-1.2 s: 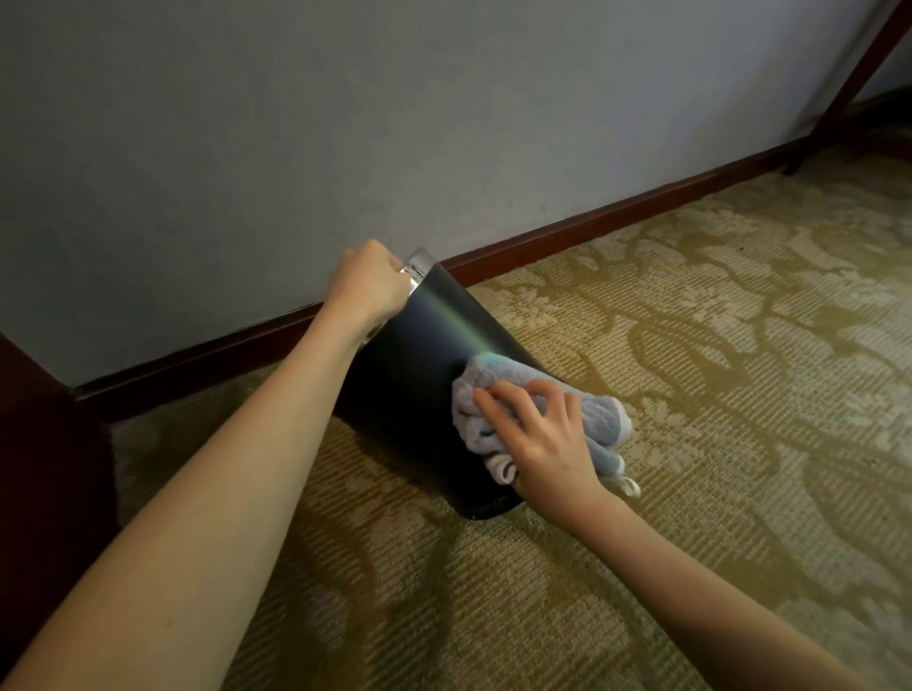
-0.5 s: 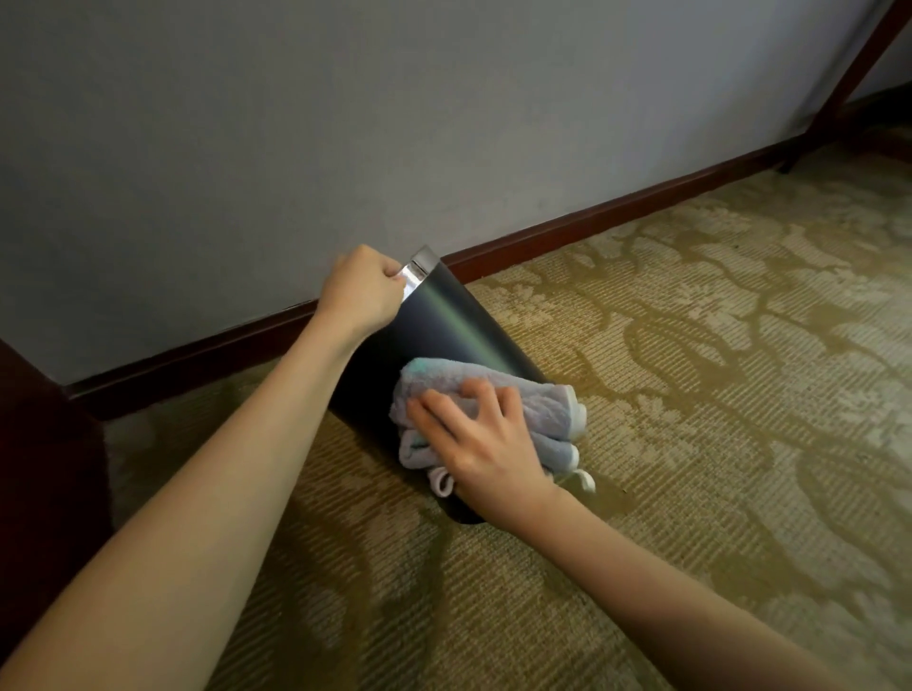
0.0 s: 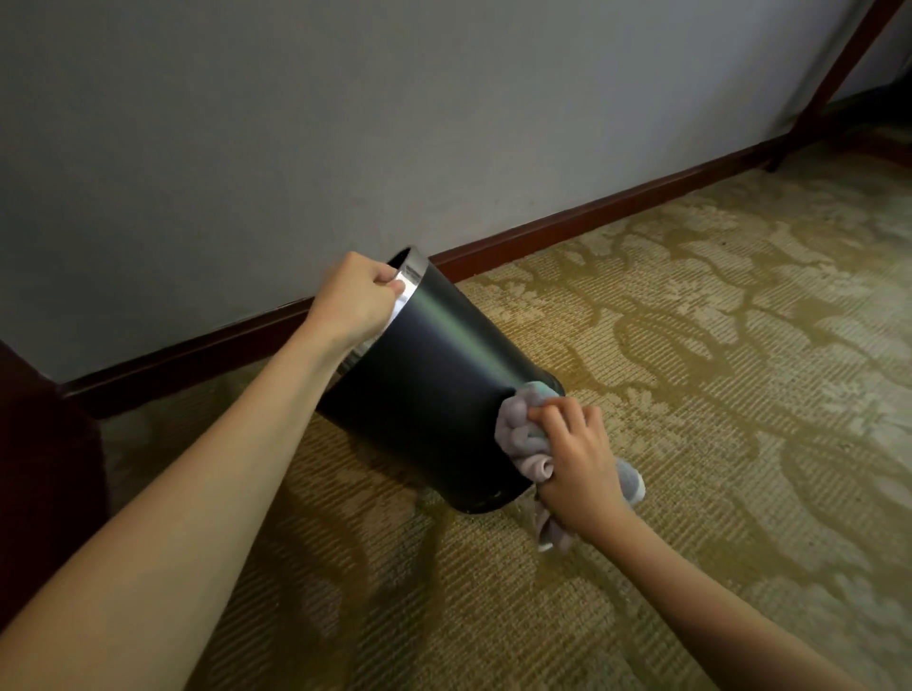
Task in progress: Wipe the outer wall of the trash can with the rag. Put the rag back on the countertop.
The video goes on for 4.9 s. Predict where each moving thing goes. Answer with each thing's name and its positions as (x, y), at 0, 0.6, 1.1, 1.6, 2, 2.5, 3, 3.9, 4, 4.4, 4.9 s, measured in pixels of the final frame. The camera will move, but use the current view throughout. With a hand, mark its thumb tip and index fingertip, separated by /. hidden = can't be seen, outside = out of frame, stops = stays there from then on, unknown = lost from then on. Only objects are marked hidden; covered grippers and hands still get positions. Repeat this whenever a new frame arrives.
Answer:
black trash can with silver rim: (435, 385) (464, 411) (498, 440) (443, 430) (449, 454) (451, 388) (451, 388) hidden hidden hidden hidden
gray-purple rag: (553, 456) (571, 500) (593, 504) (579, 446) (602, 411) (641, 203) hidden hidden hidden hidden hidden
left hand: (397, 282)/(401, 302) (494, 337)/(475, 369) (538, 448)/(544, 444) (388, 408)/(436, 398) (408, 492)/(442, 481) (392, 185)/(423, 193) unknown
right hand: (532, 456)/(530, 426) (596, 454)/(588, 432) (601, 467)/(600, 447) (580, 422)/(585, 410) (600, 389)/(608, 374) (639, 158)/(639, 136) unknown

